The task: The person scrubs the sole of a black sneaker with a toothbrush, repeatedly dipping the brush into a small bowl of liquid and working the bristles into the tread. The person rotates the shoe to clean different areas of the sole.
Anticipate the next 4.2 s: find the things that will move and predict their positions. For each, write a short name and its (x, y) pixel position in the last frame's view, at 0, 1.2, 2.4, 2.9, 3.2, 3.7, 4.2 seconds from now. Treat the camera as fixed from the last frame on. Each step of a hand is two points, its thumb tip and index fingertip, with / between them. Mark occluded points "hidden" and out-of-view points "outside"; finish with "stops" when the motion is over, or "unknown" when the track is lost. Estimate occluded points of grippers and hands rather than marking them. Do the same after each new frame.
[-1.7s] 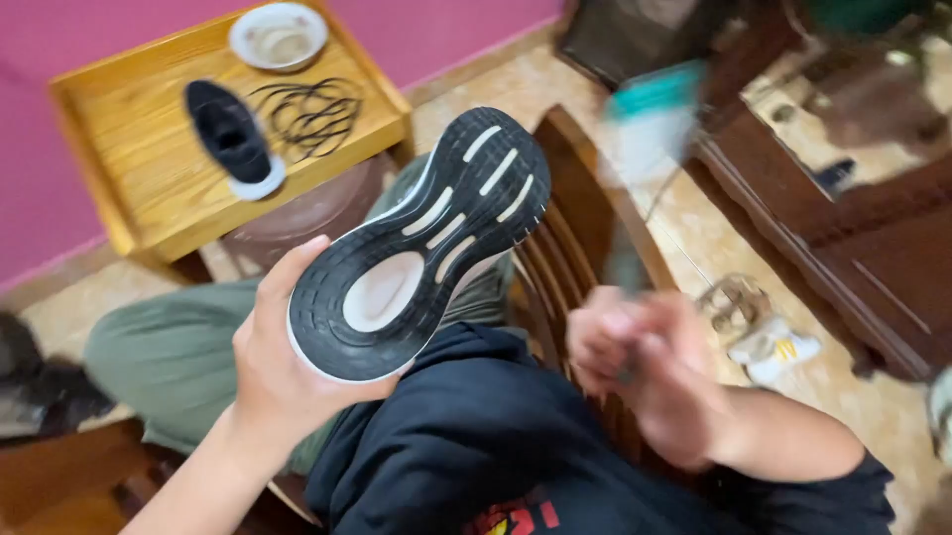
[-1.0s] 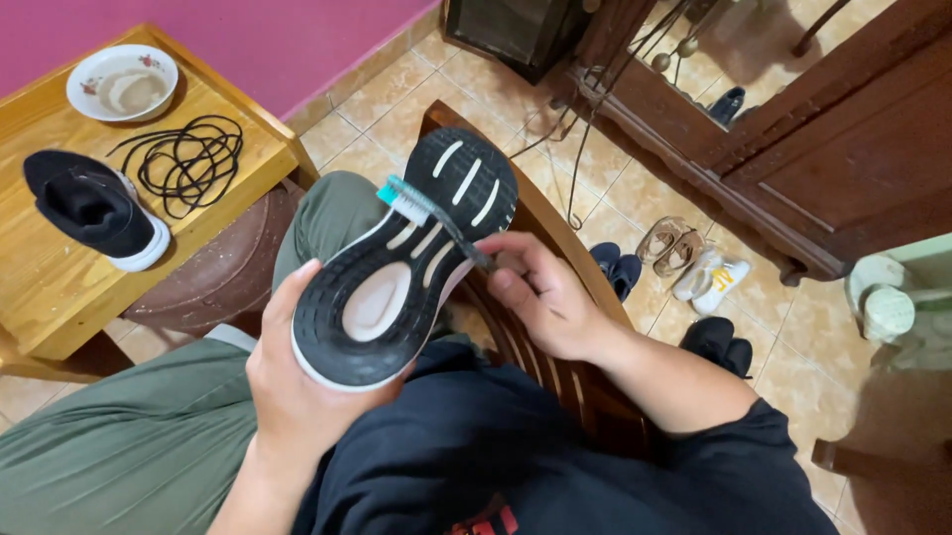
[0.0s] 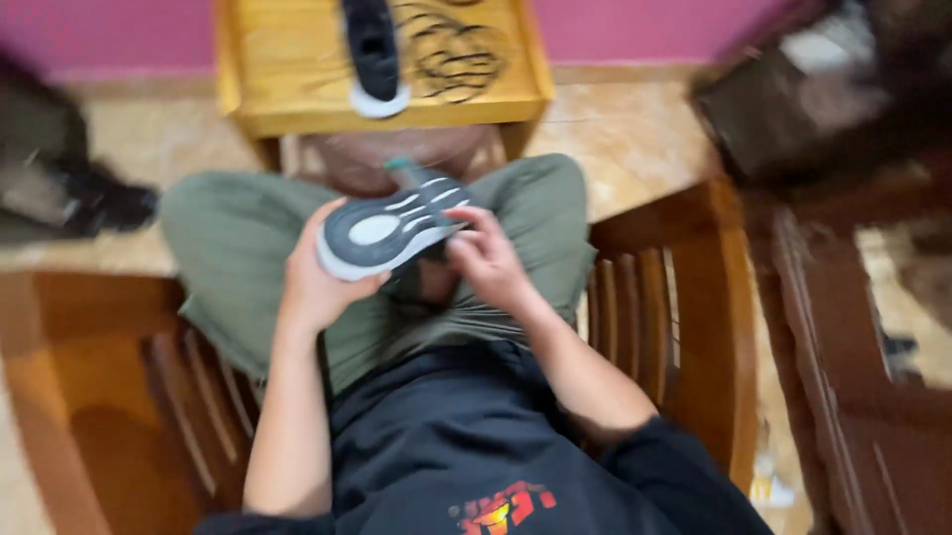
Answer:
teal toothbrush: (428, 195) (459, 189) hidden hidden hidden (475, 185) (428, 211)
left hand: (392, 273)/(346, 195) (404, 300)/(356, 208) (404, 298)/(354, 208) (405, 295)/(360, 209) (399, 292)/(359, 212) (402, 289)/(351, 212) (400, 283)/(351, 210)
right hand: (454, 245)/(447, 213) (481, 218)/(473, 202) outside unknown

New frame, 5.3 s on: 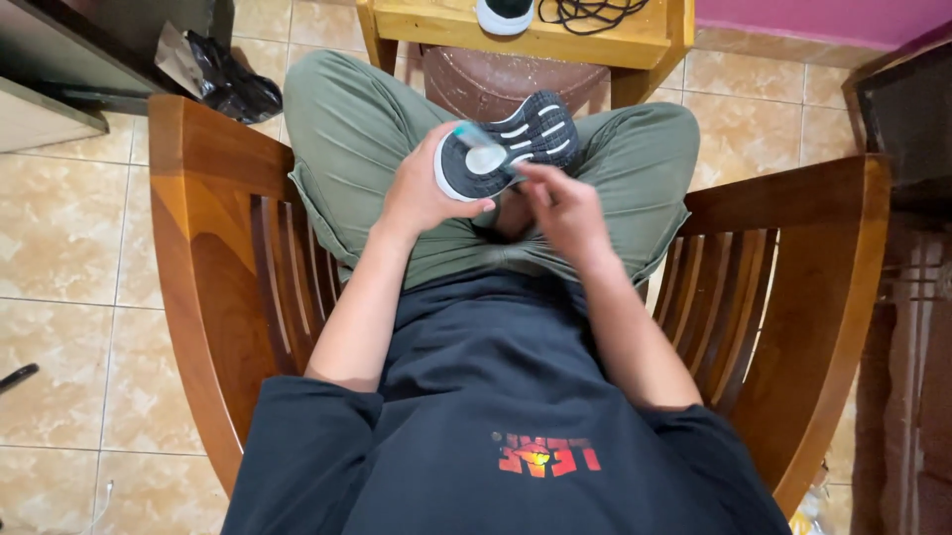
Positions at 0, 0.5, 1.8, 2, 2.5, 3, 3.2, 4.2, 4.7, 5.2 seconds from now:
teal toothbrush: (498, 155) (566, 125) (554, 125) (571, 128) (559, 130) (549, 134) (526, 141) (547, 137) stops
right hand: (529, 185)/(520, 168) (574, 164)/(570, 148) (570, 160)/(569, 145) (578, 161)/(576, 148) (572, 168)/(569, 150) (562, 172)/(559, 155) (546, 177)/(541, 157) (564, 174)/(559, 159) stops

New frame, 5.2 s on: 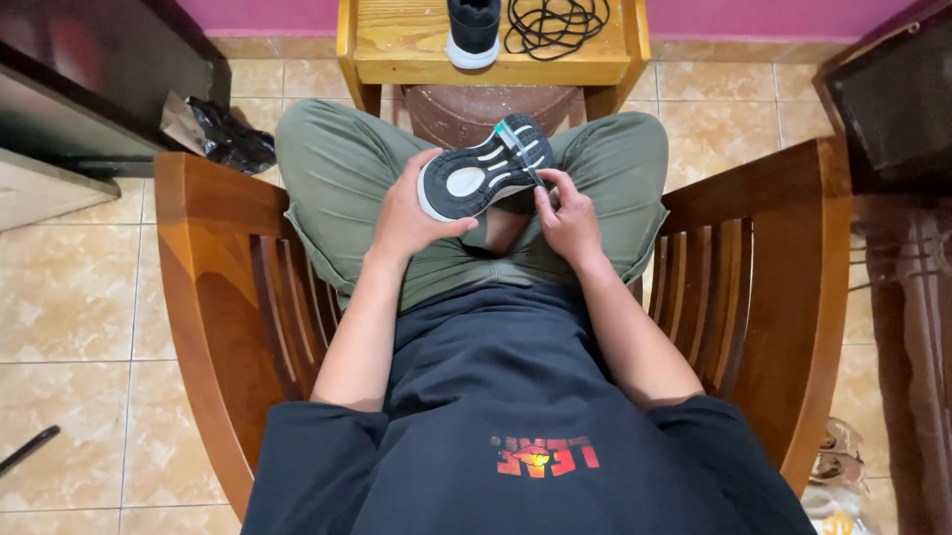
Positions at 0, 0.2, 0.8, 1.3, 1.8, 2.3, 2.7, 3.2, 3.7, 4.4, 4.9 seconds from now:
black sneaker with white-striped sole: (485, 169) (486, 171) (547, 134) (719, 123) (949, 213) outside (938, 195) (733, 13) outside outside outside
teal toothbrush: (522, 158) (520, 157) (574, 102) (782, 71) outside outside outside outside outside outside outside
left hand: (479, 231)/(439, 148) (476, 230)/(439, 143) (518, 202)/(472, 113) (658, 220)/(626, 84) (832, 292)/(852, 142) (841, 298)/(856, 149) (830, 277)/(836, 126) (670, 129)/outside (510, 54)/outside (444, 62)/outside (471, 93)/(413, 9)
right hand: (540, 190)/(537, 174) (539, 190)/(537, 175) (594, 142)/(588, 125) (793, 146)/(792, 116) outside outside outside (811, 35)/outside outside (508, 13)/outside (549, 28)/(539, 18)

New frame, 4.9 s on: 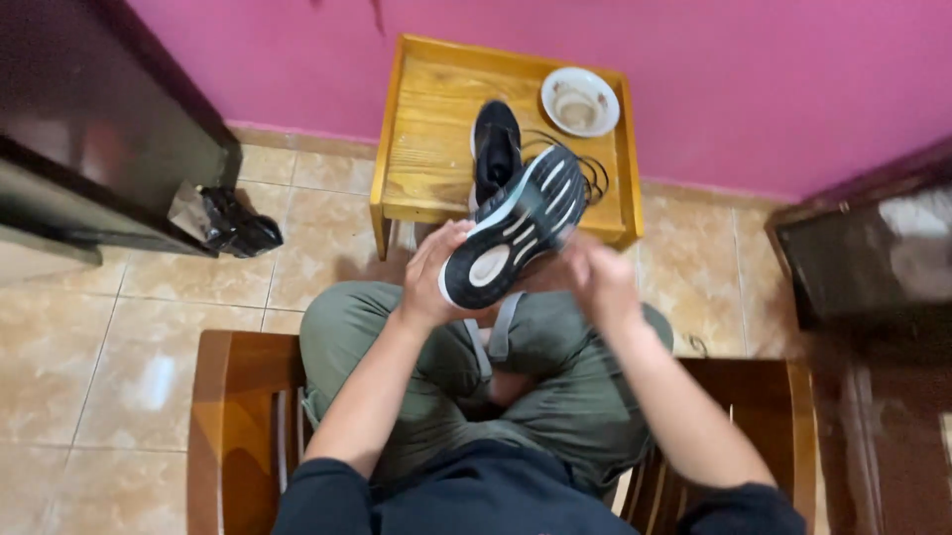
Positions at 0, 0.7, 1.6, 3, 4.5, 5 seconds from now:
black sneaker with white-striped sole: (513, 229) (499, 325) (499, 346) stops
teal toothbrush: (541, 214) (504, 305) (493, 365) (513, 348) (516, 358) (507, 356)
left hand: (504, 298)/(464, 233) (486, 378)/(465, 297) (495, 395)/(467, 325) (497, 394)/(470, 334) stops
right hand: (572, 246)/(565, 237) (528, 332)/(523, 321) (518, 382)/(508, 371) (533, 373)/(530, 362) (531, 382)/(524, 372) (522, 384)/(516, 372)

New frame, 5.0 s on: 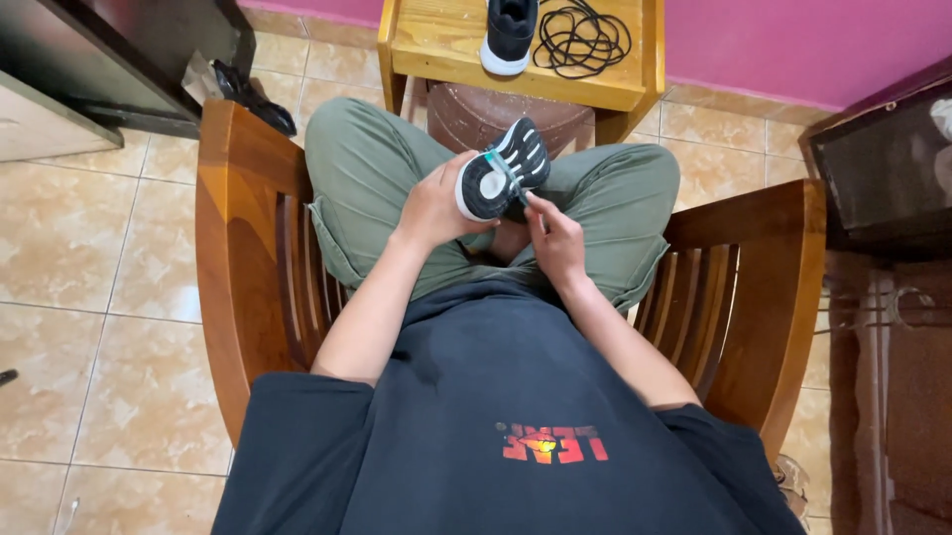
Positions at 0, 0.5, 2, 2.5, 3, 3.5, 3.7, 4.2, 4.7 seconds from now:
black sneaker with white-striped sole: (503, 171) (503, 171) (462, 195) (457, 211) (466, 231) (477, 244) (455, 236) (530, 195) (515, 207)
teal toothbrush: (512, 180) (643, 125) (523, 201) (601, 170) (580, 105) (541, 140) (635, 53) (615, 149) (615, 189)
left hand: (499, 225)/(473, 152) (483, 240)/(481, 127) (397, 122)/(394, 74) (372, 151)/(375, 90) (395, 174)/(400, 116) (407, 184)/(413, 129) (365, 179)/(370, 122) (477, 132)/(480, 96) (447, 116)/(496, 85)
right hand: (525, 211)/(519, 196) (622, 157)/(611, 169) (507, 265)/(491, 222) (626, 183)/(610, 178) (618, 79)/(648, 93) (587, 108)/(629, 105) (665, 45)/(684, 90) (569, 203)/(583, 206) (536, 265)/(580, 243)

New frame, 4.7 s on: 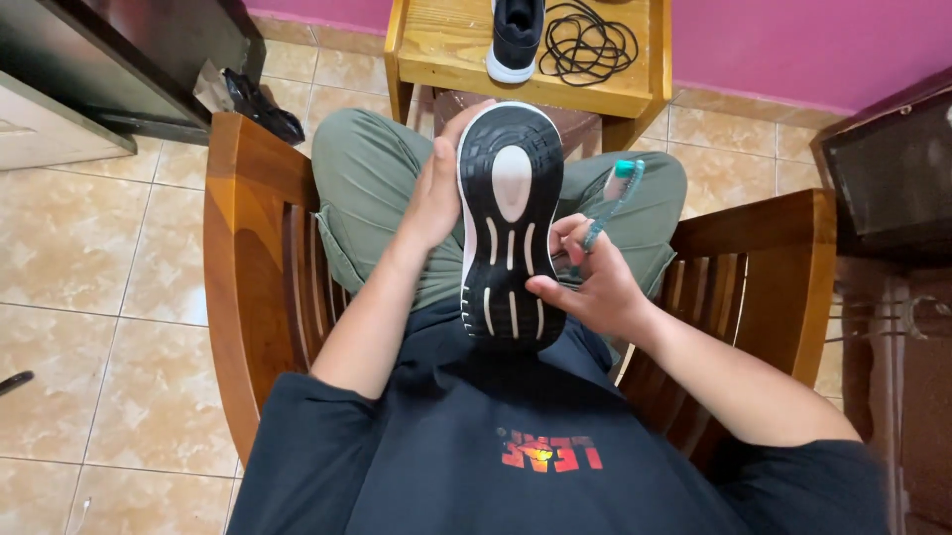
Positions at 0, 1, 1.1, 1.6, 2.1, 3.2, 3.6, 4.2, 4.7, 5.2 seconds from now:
black sneaker with white-striped sole: (510, 226) (504, 252) (506, 252) (506, 255) (505, 256) (495, 257) (500, 258) (502, 260) (502, 261) (499, 251)
teal toothbrush: (610, 208) (577, 157) (598, 143) (572, 150) (536, 175) (511, 205) (562, 150) (545, 153) (566, 150) (552, 172)
left hand: (441, 138)/(491, 107) (455, 148)/(494, 134) (460, 150)/(498, 137) (457, 152)/(494, 138) (447, 151)/(494, 134) (440, 146)/(480, 123) (440, 148)/(482, 128) (447, 146)/(484, 140) (450, 149)/(487, 143) (444, 144)/(483, 136)
right hand: (532, 283)/(576, 262) (590, 153)/(632, 150) (606, 143)/(652, 139) (584, 150)/(626, 148) (556, 169)/(588, 156) (534, 184)/(580, 176) (551, 169)/(601, 160) (554, 162)/(602, 168) (574, 171)/(615, 164) (564, 189)/(607, 175)

